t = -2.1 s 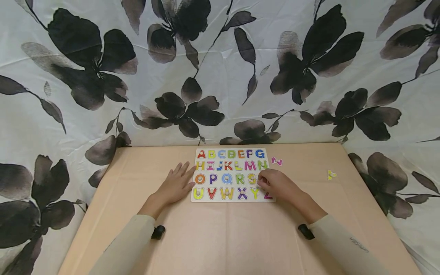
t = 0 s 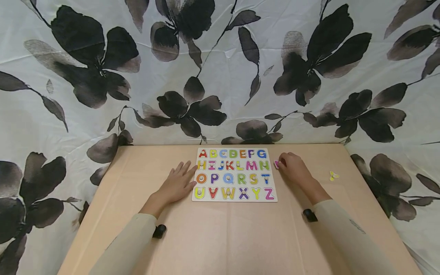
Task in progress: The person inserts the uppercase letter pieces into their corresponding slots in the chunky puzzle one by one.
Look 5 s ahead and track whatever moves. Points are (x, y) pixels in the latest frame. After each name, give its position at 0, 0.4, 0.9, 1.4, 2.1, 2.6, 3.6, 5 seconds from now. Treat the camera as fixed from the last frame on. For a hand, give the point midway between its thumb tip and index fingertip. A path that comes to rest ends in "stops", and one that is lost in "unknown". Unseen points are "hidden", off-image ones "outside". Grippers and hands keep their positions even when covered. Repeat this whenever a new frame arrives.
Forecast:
yellow letter Y puzzle piece: (334, 176) (334, 176) (334, 176) (334, 176) (331, 178) (329, 179) (271, 183) (255, 194)
right hand: (278, 164) (280, 167) (279, 172) (298, 170) (332, 178) (330, 178) (271, 184) (254, 196)

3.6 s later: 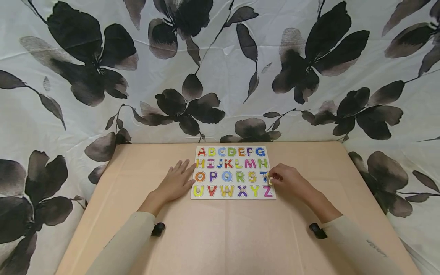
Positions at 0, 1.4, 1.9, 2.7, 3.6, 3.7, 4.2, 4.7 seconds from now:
pink letter Z puzzle piece: (280, 168) (280, 168) (279, 170) (278, 171) (268, 191) stops
yellow letter Y puzzle piece: (270, 180) (255, 190) stops
right hand: (270, 180) (254, 192) (272, 173) (277, 171) (266, 194) stops

